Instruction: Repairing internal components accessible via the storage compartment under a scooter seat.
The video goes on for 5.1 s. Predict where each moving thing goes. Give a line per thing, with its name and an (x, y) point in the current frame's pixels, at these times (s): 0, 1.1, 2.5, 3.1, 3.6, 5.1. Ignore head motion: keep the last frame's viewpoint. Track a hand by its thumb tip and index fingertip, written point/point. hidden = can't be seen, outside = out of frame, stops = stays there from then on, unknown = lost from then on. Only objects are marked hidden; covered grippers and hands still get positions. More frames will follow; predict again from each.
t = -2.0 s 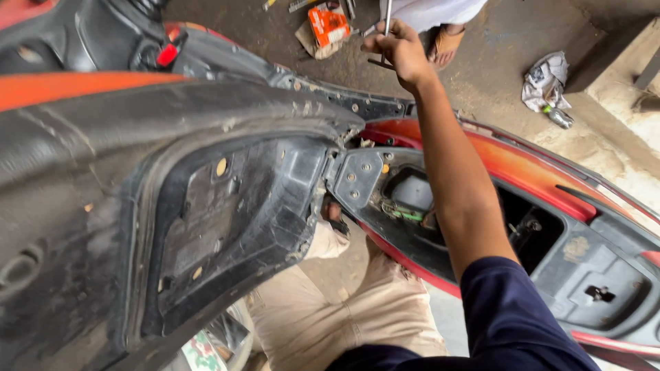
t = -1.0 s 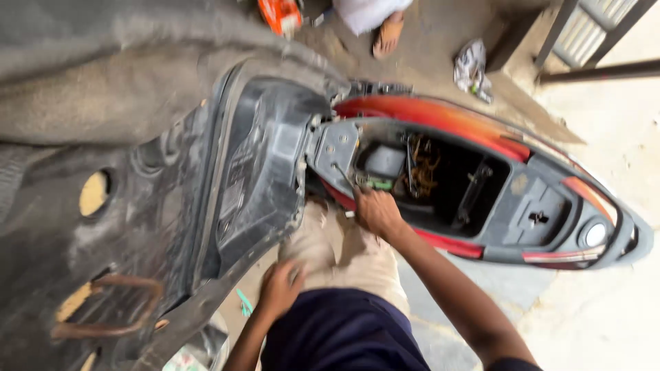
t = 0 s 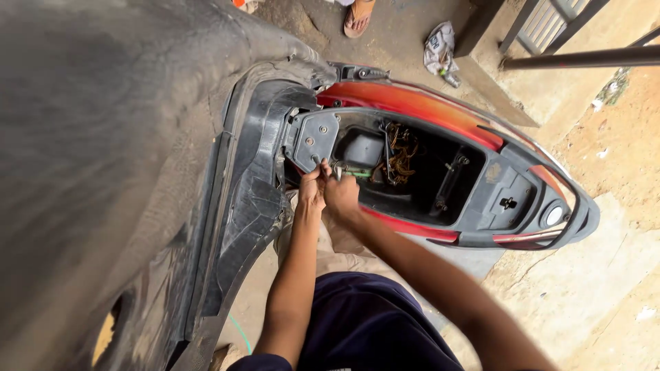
metal T-handle socket wrench: (329, 170) (334, 185) (330, 184) (333, 178) (336, 178) (332, 172)
left hand: (318, 163)/(325, 161) (323, 161)/(326, 162) (321, 162)/(329, 164) (327, 162)/(332, 165) stops
right hand: (322, 197)/(326, 186) (344, 188)/(358, 169) (344, 197)/(355, 196) (345, 194)/(346, 178) (349, 194)/(342, 170) (344, 185)/(358, 178)

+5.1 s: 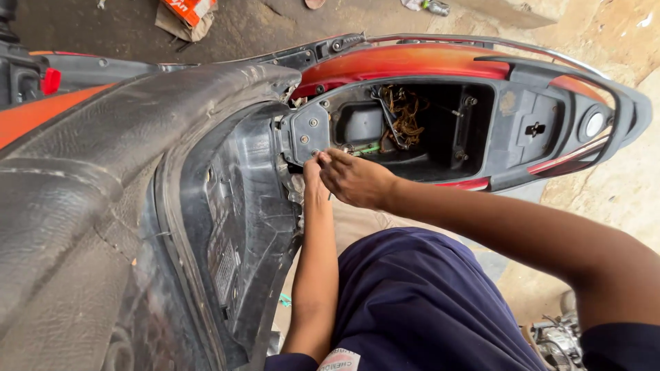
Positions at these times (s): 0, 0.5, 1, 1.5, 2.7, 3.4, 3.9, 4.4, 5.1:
metal T-handle socket wrench: (324, 165) (326, 160) (327, 162) (323, 154) hidden hidden hidden (333, 136) (309, 128)
left hand: (322, 151)/(323, 154) (320, 153)/(319, 157) (325, 151)/(324, 154) (308, 162)/(317, 163) (304, 195)/(308, 188) (329, 185)/(338, 178) (330, 126)/(343, 121) (315, 124)/(326, 120) (296, 124)/(301, 121)
right hand: (334, 178)/(346, 164) (329, 192)/(317, 160) (339, 184)/(334, 154) (326, 182)/(334, 151) (335, 220)/(332, 181) (369, 233)/(343, 217) (332, 184)/(329, 175) (344, 154)/(348, 147) (314, 126)/(313, 101)

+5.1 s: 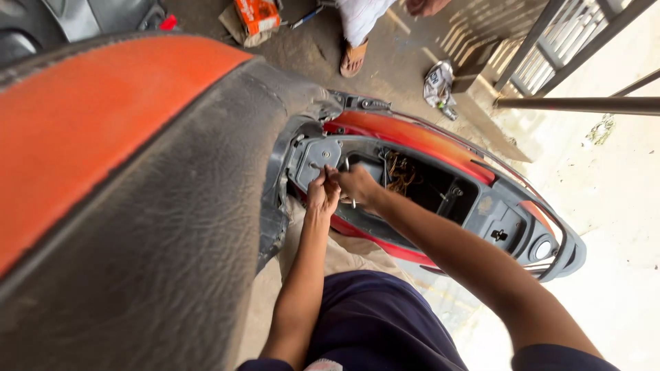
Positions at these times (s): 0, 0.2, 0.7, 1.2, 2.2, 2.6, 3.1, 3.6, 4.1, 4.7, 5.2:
metal T-handle socket wrench: (334, 176) (332, 169) (344, 167) (337, 175) (340, 178) (340, 182) (343, 176) (343, 185) (346, 181) (344, 171) (331, 171)
left hand: (322, 166)/(328, 166) (326, 163)/(332, 161) (334, 159)/(334, 163) (330, 158)/(333, 161) (333, 158)/(329, 161) (333, 160)/(326, 165) (334, 162)/(330, 164) (334, 162)/(332, 163) (336, 161)/(335, 162) (337, 160)/(341, 160) (339, 168)/(337, 165)
right hand: (343, 180)/(350, 161) (344, 176)/(334, 152) (366, 198)/(369, 177) (347, 200)/(354, 187) (357, 183)/(366, 194) (350, 194)/(358, 202) (361, 207)/(367, 199) (362, 207)/(370, 200) (362, 205)/(370, 205) (370, 202)/(363, 185) (334, 188)/(336, 174)

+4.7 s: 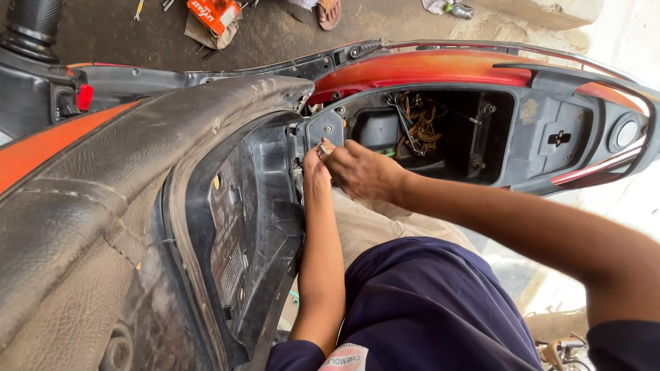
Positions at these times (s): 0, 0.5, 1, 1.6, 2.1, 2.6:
metal T-handle socket wrench: (325, 154) (316, 158) (315, 139) (331, 170) (380, 270) hidden
left hand: (323, 141)/(325, 140) (328, 148)/(325, 146) (322, 136)/(325, 134) (325, 146)/(326, 152) (387, 269)/(392, 277) (382, 362)/(384, 365)
right hand: (349, 180)/(336, 165) (316, 177)/(314, 162) (337, 149)/(329, 139) (330, 189)/(342, 181) (423, 268)/(419, 252) (389, 242)/(389, 233)

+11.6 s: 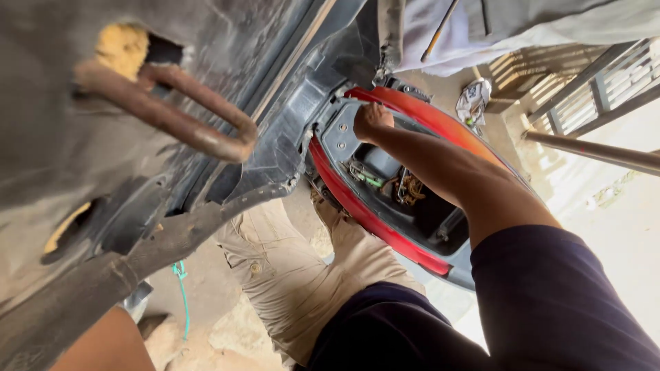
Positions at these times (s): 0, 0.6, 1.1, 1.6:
short metal tool with dark handle: hidden hidden (400, 153) (415, 199)
right hand: (361, 116)/(366, 117) (360, 122)/(363, 112) (398, 152)/(394, 159) (413, 206)/(414, 198)

